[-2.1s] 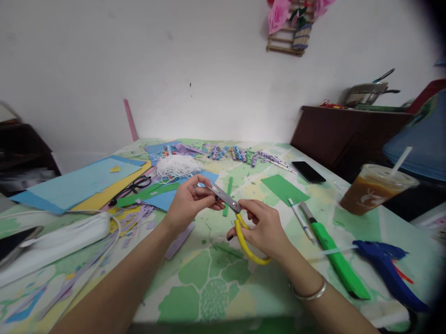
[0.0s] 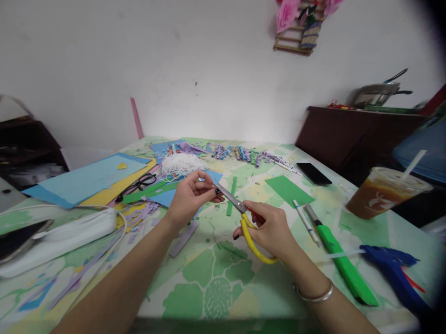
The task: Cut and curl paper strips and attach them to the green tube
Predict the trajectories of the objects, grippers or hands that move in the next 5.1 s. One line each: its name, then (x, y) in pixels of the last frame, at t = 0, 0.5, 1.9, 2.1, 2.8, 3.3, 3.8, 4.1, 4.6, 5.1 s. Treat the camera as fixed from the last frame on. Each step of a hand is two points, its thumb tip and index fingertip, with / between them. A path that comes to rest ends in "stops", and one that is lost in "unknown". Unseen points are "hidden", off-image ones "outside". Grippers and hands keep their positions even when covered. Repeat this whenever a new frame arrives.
left hand: (222, 190)/(211, 184) (222, 190)/(212, 185) (222, 192)/(211, 181) (221, 191)/(211, 179) (218, 189)/(209, 178) (217, 189)/(206, 178) (218, 188)/(205, 178) (223, 189)/(220, 188) stops
right hand: (234, 229)/(240, 207) (236, 227)/(240, 207) (232, 230)/(239, 209) (233, 229)/(239, 208) (233, 230)/(239, 209) (232, 229)/(240, 211) (233, 230)/(240, 212) (234, 227)/(243, 219) (234, 227)/(240, 216) (234, 226)/(240, 209)

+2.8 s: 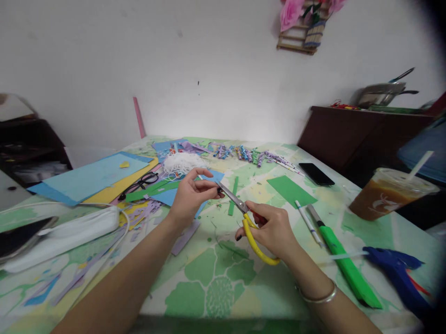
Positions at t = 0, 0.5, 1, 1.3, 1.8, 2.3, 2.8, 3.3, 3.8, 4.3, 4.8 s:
left hand: (220, 189)/(211, 177) (220, 188)/(208, 177) (221, 188)/(207, 177) (225, 189)/(222, 188) (223, 187)/(222, 186) (224, 187)/(223, 188) (226, 188)/(225, 189) (225, 190)/(226, 191) (220, 194)/(221, 195) (217, 199)/(219, 198) (217, 202)/(220, 201)
right hand: (235, 230)/(241, 209) (234, 228)/(242, 211) (235, 230)/(242, 212) (236, 226)/(245, 219) (236, 227)/(242, 216) (236, 226)/(242, 209) (234, 225)/(242, 205) (233, 229)/(243, 205) (236, 231)/(242, 207) (236, 231)/(241, 209) (236, 231)/(239, 209)

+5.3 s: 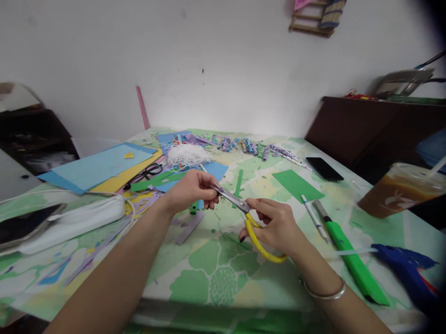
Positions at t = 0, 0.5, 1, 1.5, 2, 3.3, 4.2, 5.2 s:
yellow and red handled scissors: (249, 214) (249, 215) (252, 212) (253, 212) (251, 209) (243, 214) (236, 213) (243, 213)
left hand: (216, 196)/(221, 196) (215, 197)/(219, 197) (223, 190)/(225, 189) (229, 185)/(227, 184) (229, 184)/(230, 184) (223, 178)/(225, 184) (221, 175)/(222, 185) (228, 177)/(225, 184)
right hand: (239, 227)/(243, 203) (241, 226)/(243, 205) (241, 228)/(244, 213) (243, 233)/(242, 220) (242, 228)/(238, 209) (233, 232)/(233, 219) (224, 230)/(225, 215) (229, 229)/(234, 217)

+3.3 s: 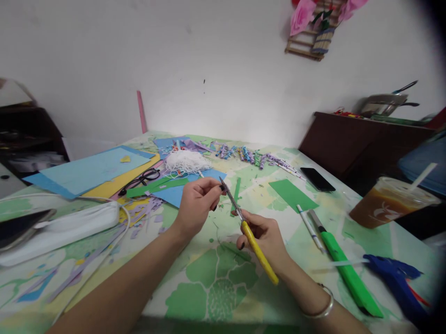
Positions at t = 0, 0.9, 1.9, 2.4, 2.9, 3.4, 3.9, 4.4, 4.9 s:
yellow and red handled scissors: (244, 225) (235, 223) (243, 223) (246, 221) (254, 210) (262, 208) (275, 201) stops
thin green paper strip: (215, 224) (216, 221) (215, 226) (216, 226) (216, 225) (221, 234) (250, 222) stops
left hand: (224, 187)/(225, 193) (222, 185)/(223, 195) (230, 186)/(226, 194) (227, 189)/(223, 191) (227, 187)/(224, 189) (241, 199)/(240, 203) (253, 214)/(250, 220) stops
right hand: (233, 242)/(233, 229) (224, 240)/(225, 224) (229, 239)/(234, 226) (232, 239)/(235, 225) (241, 219)/(243, 209) (262, 207)/(255, 208) (255, 212)/(250, 207) (255, 211)/(251, 207) (251, 213)/(249, 211)

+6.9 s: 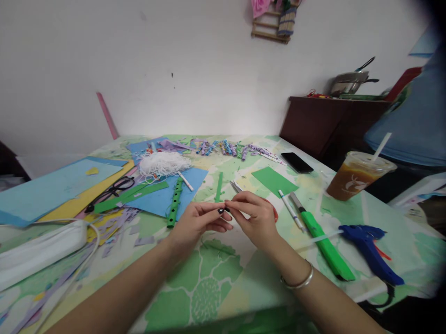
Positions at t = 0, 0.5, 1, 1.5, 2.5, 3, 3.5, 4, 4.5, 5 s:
left hand: (227, 211)/(231, 210) (223, 208)/(227, 209) (225, 207)/(229, 210) (226, 209)/(229, 211) (227, 209)/(231, 213) (228, 209)/(229, 213) (225, 210)/(223, 213) (221, 209)/(223, 214) (219, 209)/(217, 212) (220, 207)/(215, 219)
right hand: (233, 205)/(222, 205) (234, 211)/(222, 199) (234, 210)/(221, 201) (234, 209)/(220, 203) (232, 208)/(223, 207) (231, 206)/(225, 209) (228, 206)/(227, 212) (227, 206)/(227, 212) (223, 206)/(221, 208) (225, 202)/(225, 206)

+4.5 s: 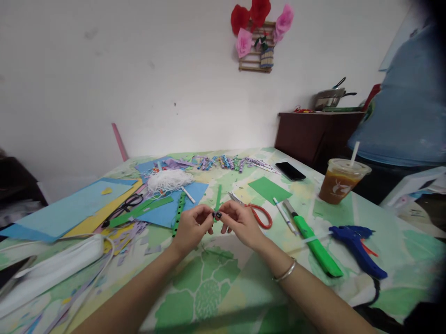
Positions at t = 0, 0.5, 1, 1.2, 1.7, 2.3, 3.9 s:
thin green paper strip: (215, 215) (218, 215) (224, 220) (223, 221) (223, 216) (231, 203) (224, 230)
green paper tube with black dots: (179, 212) (179, 212) (179, 212) (179, 212) (185, 217) (207, 231) (218, 230)
left hand: (216, 216)/(215, 219) (217, 214)/(213, 224) (225, 229)/(218, 238) (178, 196)/(178, 203) (193, 204)/(188, 209) (218, 219)/(212, 217) (225, 218)/(221, 216)
right hand: (219, 213)/(219, 215) (222, 210)/(222, 213) (223, 212)/(223, 215) (223, 210)/(223, 212) (222, 208)/(224, 211) (233, 197)/(232, 202) (225, 206)/(225, 210)

